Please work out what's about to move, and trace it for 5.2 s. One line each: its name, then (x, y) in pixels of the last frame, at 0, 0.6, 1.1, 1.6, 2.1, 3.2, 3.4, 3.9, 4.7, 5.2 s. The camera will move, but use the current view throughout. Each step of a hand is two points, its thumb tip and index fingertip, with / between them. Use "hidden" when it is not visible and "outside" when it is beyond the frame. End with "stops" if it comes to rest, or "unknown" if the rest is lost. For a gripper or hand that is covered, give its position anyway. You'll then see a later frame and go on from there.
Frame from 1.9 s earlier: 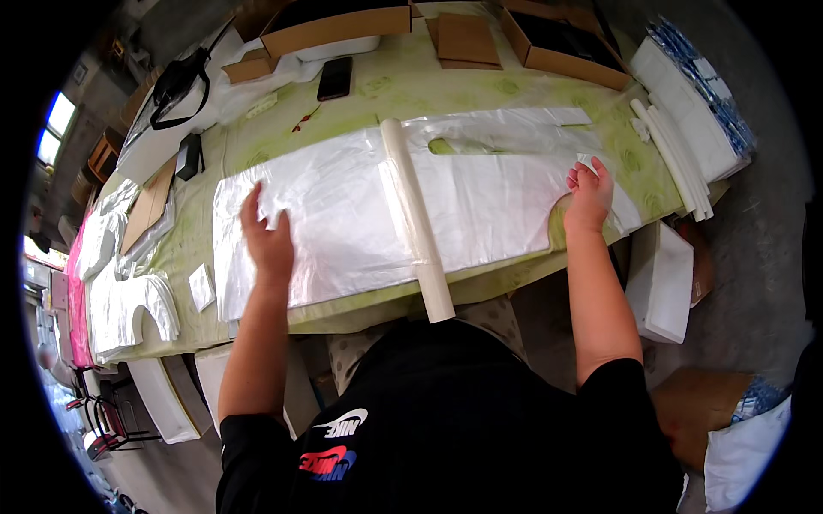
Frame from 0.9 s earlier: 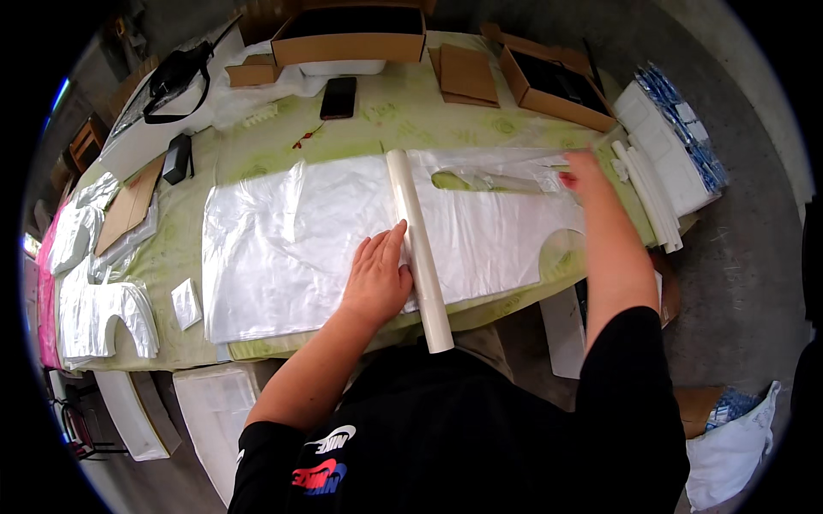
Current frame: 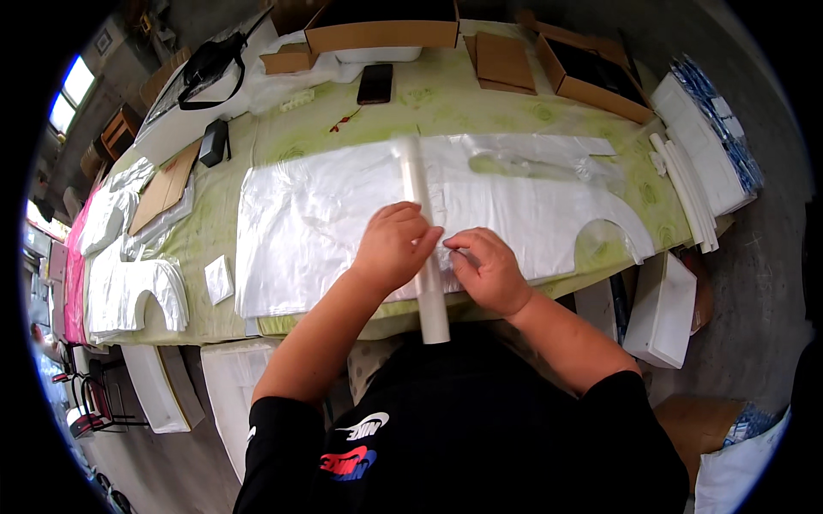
cream plastic tube: (423, 238) (395, 239) (377, 243) (319, 246) (250, 240) (428, 248) (446, 263) (446, 259) (551, 372) (485, 249)
thin white plastic bag: (366, 225) (344, 229) (319, 235) (293, 228) (250, 233) (414, 231) (431, 247) (432, 243) (433, 235) (447, 268)
left hand: (433, 245)/(433, 227) (407, 277)/(410, 240) (370, 265)/(391, 253) (331, 274)/(338, 264) (281, 273)/(243, 236) (388, 203)/(360, 172) (376, 185)/(356, 169) (378, 180)/(375, 186) (384, 173)/(372, 163) (464, 315)/(485, 272)
right hand: (456, 256)/(451, 244) (433, 229)/(436, 185) (397, 315)/(381, 306) (338, 345)/(323, 344) (383, 352)/(372, 349) (468, 337)/(456, 280) (497, 354)/(483, 302) (500, 345)/(493, 282) (593, 419)/(591, 398) (565, 297)/(563, 262)

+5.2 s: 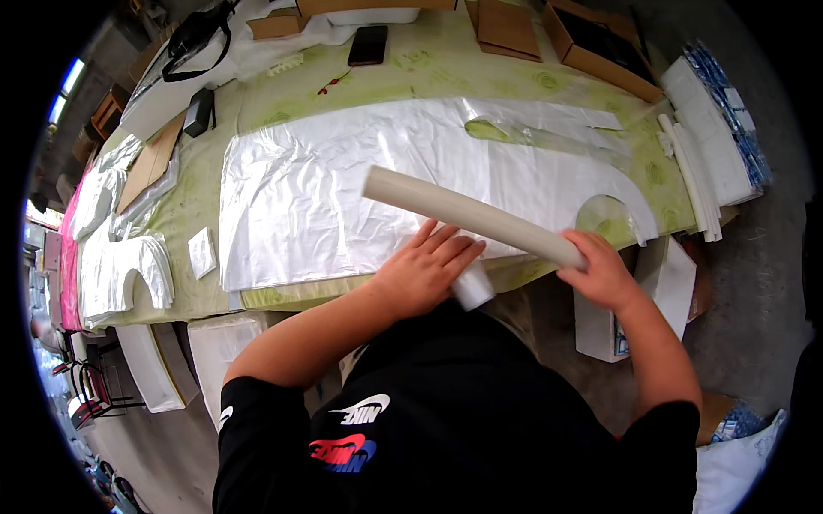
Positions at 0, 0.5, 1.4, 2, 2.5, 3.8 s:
cream plastic tube: (478, 218) (470, 146) (476, 150) stops
thin white plastic bag: (437, 238) (429, 234) (427, 234) (420, 198) (432, 220) (437, 224)
left hand: (454, 288)/(478, 243) (417, 296)/(470, 291) (416, 266)/(421, 213) (435, 247)/(429, 186) (435, 268)/(434, 211) (438, 252)/(445, 206)
right hand: (563, 273)/(562, 236) (539, 189)/(538, 154) (440, 258)/(434, 252) (434, 204)/(445, 190) (451, 237)/(457, 214) (453, 227)/(464, 226)

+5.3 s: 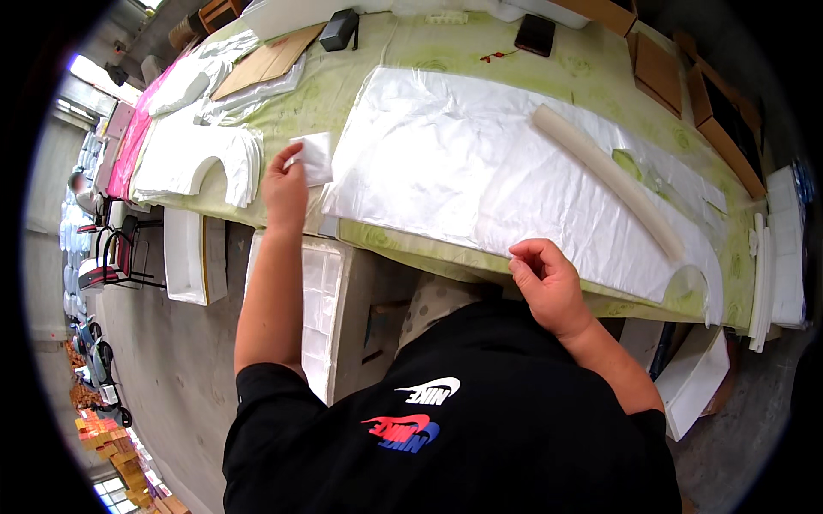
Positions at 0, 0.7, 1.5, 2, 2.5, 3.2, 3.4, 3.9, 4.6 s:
cream plastic tube: (613, 176) (607, 173) (620, 232) (620, 232) (597, 224) (583, 219) stops
thin white plastic bag: (311, 158) (290, 159) (293, 165) stops
thin white plastic bag: (508, 167) (508, 167) (508, 167) (601, 203) (483, 182) (500, 171) (499, 178) (484, 174) (500, 172)
left hand: (301, 165)/(303, 147) (296, 160)/(283, 142) (581, 275)/(616, 248) (648, 251)/(640, 217) (418, 143)/(417, 128) (562, 196)/(579, 155) (511, 186)/(528, 144) (445, 129)/(453, 109) (549, 242)/(574, 188)
right hand: (512, 266)/(512, 254) (638, 224)/(648, 197) (649, 284)/(678, 271) (638, 283)/(647, 277) (598, 300)/(608, 286) (556, 320)/(567, 303) (566, 319)/(575, 307) (565, 315)/(570, 303) (543, 319)/(549, 301)

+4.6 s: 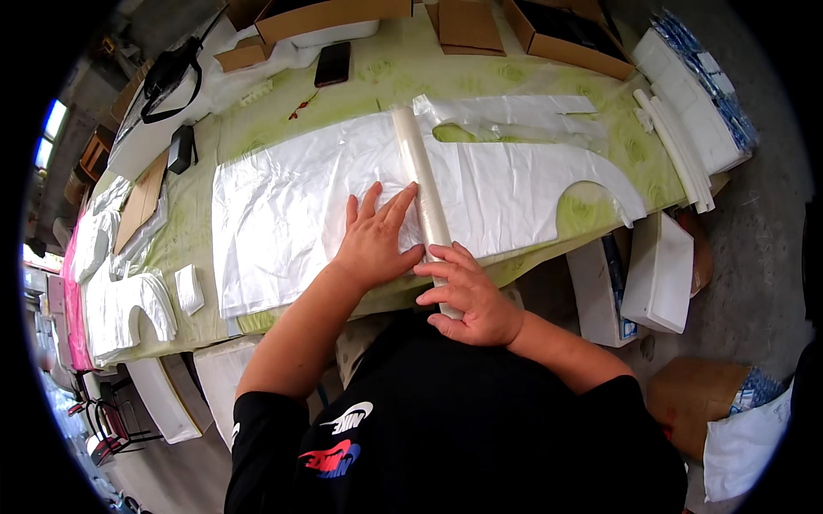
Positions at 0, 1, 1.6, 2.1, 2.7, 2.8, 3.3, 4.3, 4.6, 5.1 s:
cream plastic tube: (428, 208) (371, 227) (360, 227) (329, 230) (216, 248) (215, 249) (337, 263) (343, 230) (366, 222) (394, 205)
thin white plastic bag: (354, 206) (335, 209) (313, 216) (293, 219) (220, 234) (217, 234) (334, 230) (330, 194) (360, 192) (388, 184)
left hand: (414, 246)/(410, 187) (388, 254)/(387, 221) (260, 270)/(248, 247) (369, 268)/(376, 237) (259, 292)/(225, 258) (238, 294)/(203, 261) (344, 294)/(327, 247) (378, 284)/(343, 240) (395, 276)/(391, 236) (431, 316)/(426, 268)
right hand: (433, 320)/(426, 303) (378, 158)/(380, 127) (356, 286)/(339, 265) (349, 321)/(334, 311) (399, 321)/(393, 316) (404, 321)/(399, 316) (376, 272)/(366, 266) (392, 259)/(387, 248) (413, 245)/(405, 232) (414, 239)/(400, 240)

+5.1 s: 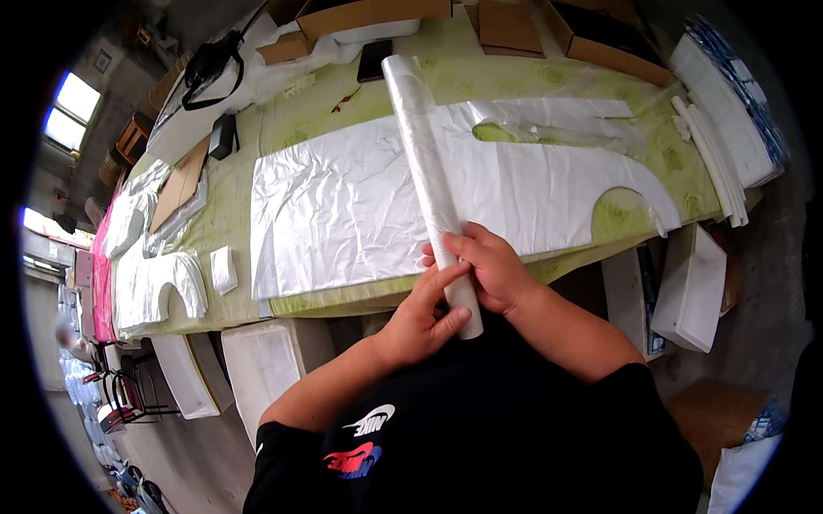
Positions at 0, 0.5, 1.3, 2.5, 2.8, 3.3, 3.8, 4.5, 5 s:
cream plastic tube: (433, 199) (461, 243) (448, 236) (495, 243) (461, 178) (478, 134) stops
thin white plastic bag: (428, 180) (436, 224) (427, 224) (430, 231) (440, 246) (421, 242) (421, 241) (405, 215) (421, 232)
left hand: (462, 312)/(461, 264) (392, 170)/(370, 143) (373, 157)/(373, 155) (443, 297)/(466, 253) (444, 292)/(481, 267) (444, 298)/(472, 278) (437, 293)/(445, 253) (434, 258)/(410, 203) (446, 282)/(439, 227)
right hand: (451, 234)/(437, 234) (507, 299)/(499, 275) (499, 310)/(501, 262) (582, 289)/(576, 249) (538, 201)/(527, 169) (480, 273)/(460, 234) (462, 271)/(450, 267) (437, 220)/(450, 222) (458, 268)/(460, 245)

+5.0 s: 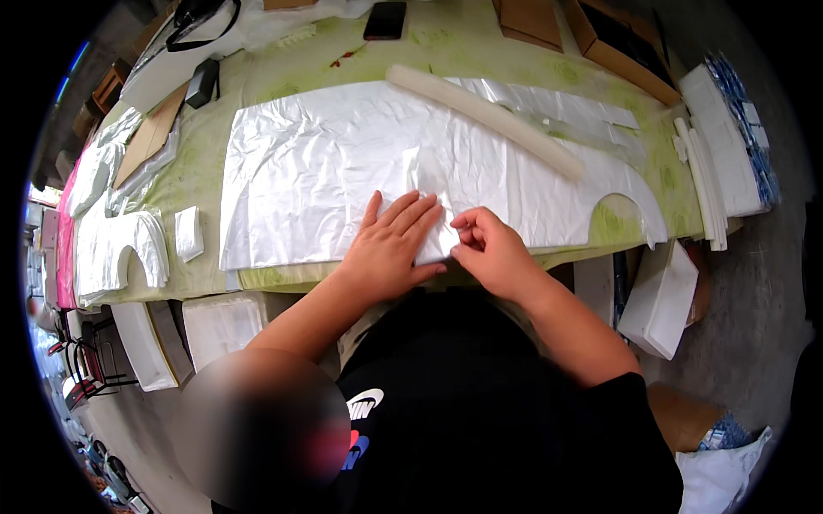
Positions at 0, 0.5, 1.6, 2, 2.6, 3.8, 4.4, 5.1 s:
cream plastic tube: (490, 116) (490, 116) (490, 116) (490, 116) (490, 116) (500, 173) (490, 189) (490, 189)
thin white plastic bag: (430, 212) (446, 238) (442, 215) (397, 292) (189, 225) (194, 233) stops
left hand: (436, 265)/(435, 206) (416, 261)/(437, 238) (441, 268)/(444, 229) (391, 282)/(401, 275) (192, 223)/(177, 213) (350, 231)/(337, 171) (554, 230)/(548, 213) (550, 211)/(545, 202)
right hand: (452, 251)/(455, 227) (471, 265)/(461, 249) (456, 220)/(453, 187) (407, 284)/(398, 259) (422, 249)/(415, 239) (514, 268)/(533, 215) (517, 296)/(521, 275) (549, 257)/(561, 238)

